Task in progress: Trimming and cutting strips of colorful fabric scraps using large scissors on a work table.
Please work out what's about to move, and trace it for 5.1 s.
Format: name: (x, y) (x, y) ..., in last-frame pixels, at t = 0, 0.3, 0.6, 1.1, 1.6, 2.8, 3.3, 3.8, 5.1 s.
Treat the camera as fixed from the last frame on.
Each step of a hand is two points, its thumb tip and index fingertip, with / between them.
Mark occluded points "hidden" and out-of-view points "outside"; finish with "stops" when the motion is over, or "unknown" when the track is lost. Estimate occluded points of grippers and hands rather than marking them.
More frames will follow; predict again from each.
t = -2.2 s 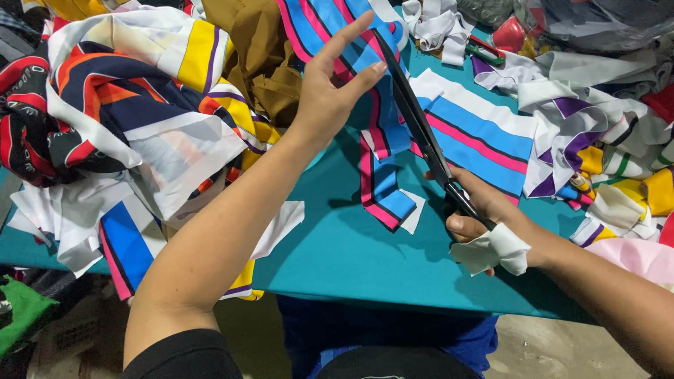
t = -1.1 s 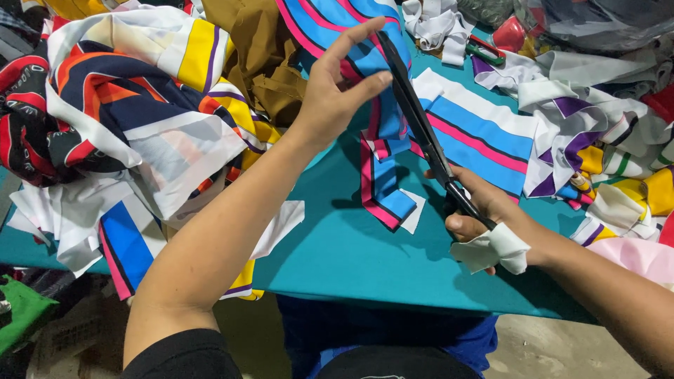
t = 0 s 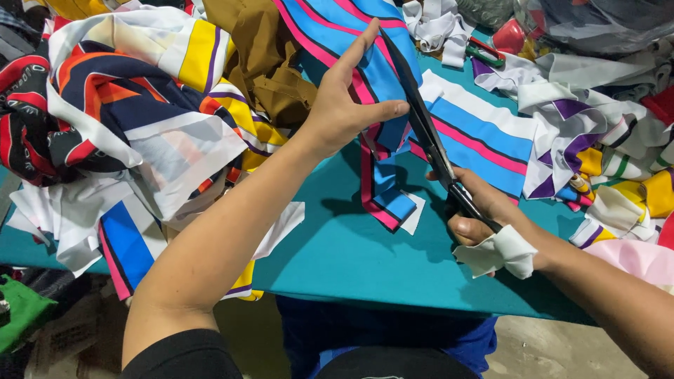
left hand: (404, 105)/(375, 25) (400, 96)/(376, 23) (379, 65)/(373, 24) (398, 91)/(377, 25) (398, 96)/(377, 26) (399, 105)/(380, 21) (400, 108)/(379, 22) (365, 55)/(363, 18) (376, 73)/(371, 26)
right hand: (456, 224)/(425, 179) (450, 223)/(427, 166) (452, 225)/(424, 173) (461, 228)/(427, 182) (451, 226)/(430, 166) (465, 227)/(426, 181) (453, 221)/(427, 172) stops

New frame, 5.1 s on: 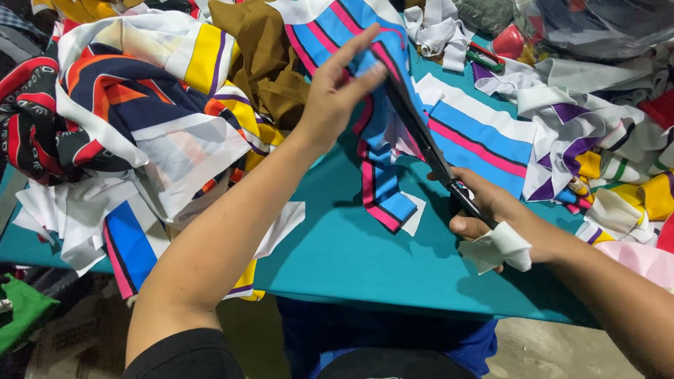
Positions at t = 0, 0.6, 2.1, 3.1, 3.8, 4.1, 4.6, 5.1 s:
large black scissors: (436, 162) (548, 112) (493, 71) (457, 86) (489, 69) (511, 73) (567, 57) (526, 62)
blue and pink striped fabric: (374, 68) (383, 71) (396, 84) (402, 105) (434, 126) (428, 128) (448, 86) (423, 87)
left hand: (380, 74)/(375, 29) (364, 64)/(366, 45) (388, 92)/(383, 68) (415, 147)/(379, 135) (404, 71)/(391, 94) (377, 69)/(387, 59) (423, 49)/(419, 34) (397, 99)/(395, 68)
right hand: (455, 224)/(428, 167) (531, 198)/(568, 106) (501, 135)/(523, 80) (485, 148)/(489, 87) (484, 142)/(507, 78) (488, 140)/(516, 80) (508, 113)/(570, 68) (499, 123)/(540, 67)

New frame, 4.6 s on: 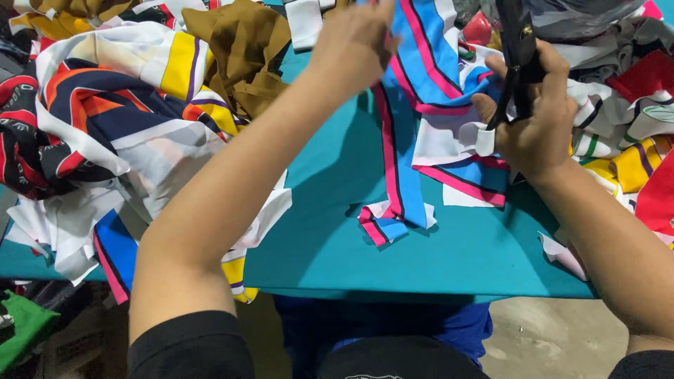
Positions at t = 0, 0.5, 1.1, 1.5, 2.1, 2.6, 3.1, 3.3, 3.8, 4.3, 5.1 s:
large black scissors: (519, 37) (487, 45) (455, 62) (494, 48) (475, 52) (468, 55) (483, 33) (450, 56) (451, 28) (439, 15) (435, 96)
blue and pink striped fabric: (416, 74) (393, 76) (400, 86) (392, 88) (403, 86) (407, 86) (403, 86) (400, 84) (401, 86) (402, 87) (381, 78)
left hand: (391, 39)/(386, 25) (370, 90)/(366, 60) (395, 143)/(361, 147) (373, 92)/(351, 87) (387, 89)/(407, 89) (389, 90)/(414, 85) (374, 95)/(405, 82) (376, 88)/(402, 77) (379, 90)/(401, 79) (384, 94)/(405, 83) (362, 72)/(371, 39)
right hand: (471, 96)/(522, 47) (468, 106)/(501, 49) (461, 122)/(472, 66) (459, 104)/(505, 50) (447, 116)/(482, 64) (445, 125)/(476, 68) (451, 101)/(475, 39) (432, 106)/(451, 68) (443, 90)/(455, 32) (439, 86)/(439, 21) (467, 138)/(426, 108)

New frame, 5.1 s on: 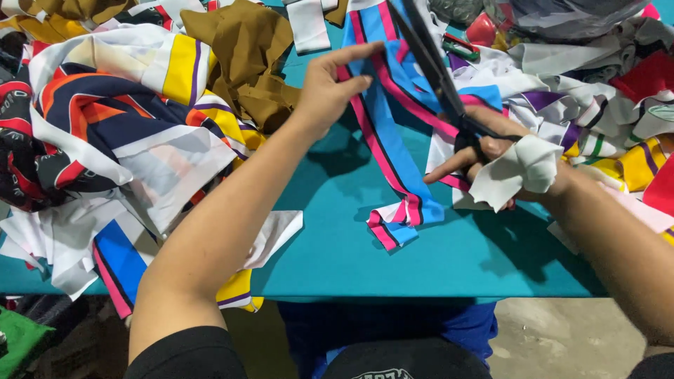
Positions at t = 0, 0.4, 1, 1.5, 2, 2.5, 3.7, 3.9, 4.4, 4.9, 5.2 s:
large black scissors: (451, 103) (434, 136) (437, 141) (432, 142) (419, 145) (418, 147) (422, 148) stops
left hand: (370, 78)/(380, 46) (360, 67)/(364, 37) (348, 51)/(347, 26) (361, 66)/(354, 26) (372, 79)/(360, 27) (378, 86)/(365, 27) (390, 94)/(367, 25) (391, 95)/(368, 24) (387, 87)/(370, 25) (373, 72)/(367, 26) (381, 82)/(368, 23)
right hand: (486, 146)/(439, 115) (478, 175)/(417, 145) (500, 169)/(438, 152) (491, 174)/(422, 152) (460, 185)/(411, 159) (457, 191)/(408, 163) (447, 191)/(411, 163) (443, 194)/(411, 164) (432, 197)/(410, 167) (440, 198)/(408, 166) (446, 197)/(410, 167)

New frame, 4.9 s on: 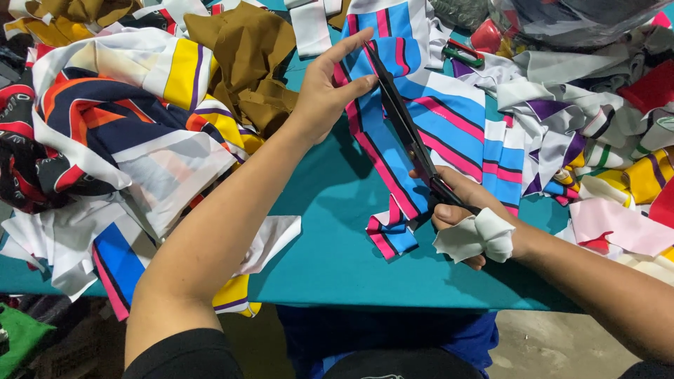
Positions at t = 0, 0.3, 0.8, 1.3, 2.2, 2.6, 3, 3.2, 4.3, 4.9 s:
left hand: (374, 78)/(368, 32) (382, 89)/(369, 29) (386, 94)/(369, 30) (387, 96)/(369, 32) (390, 97)/(369, 32) (389, 99)/(368, 32) (391, 101)/(369, 32) (393, 103)/(369, 32) (380, 90)/(362, 26) (388, 95)/(362, 26)
right hand: (439, 209)/(408, 174) (445, 208)/(410, 175) (446, 206)/(417, 166) (444, 205)/(416, 169) (437, 207)/(413, 177) (443, 204)/(416, 169) (439, 205)/(413, 177) (444, 209)/(410, 177) (463, 218)/(421, 158) (470, 212)/(423, 163)

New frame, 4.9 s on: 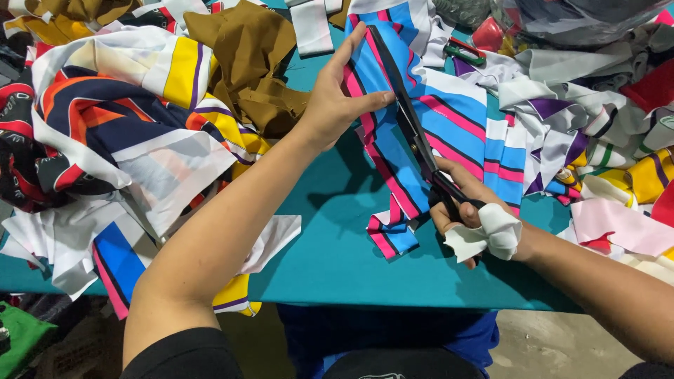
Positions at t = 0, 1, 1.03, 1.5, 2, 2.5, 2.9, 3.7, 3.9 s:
left hand: (388, 95)/(363, 26) (392, 100)/(365, 29) (392, 100)/(365, 29) (374, 77)/(368, 29) (382, 90)/(364, 30) (386, 97)/(361, 25) (388, 99)/(362, 26) (393, 104)/(364, 28) (393, 105)/(365, 29)
right hand: (471, 213)/(424, 163) (445, 208)/(423, 161) (446, 209)/(422, 162) (460, 220)/(422, 159) (467, 210)/(423, 158) (471, 209)/(425, 156) (454, 206)/(427, 156) (458, 207)/(428, 159) (451, 211)/(427, 157)

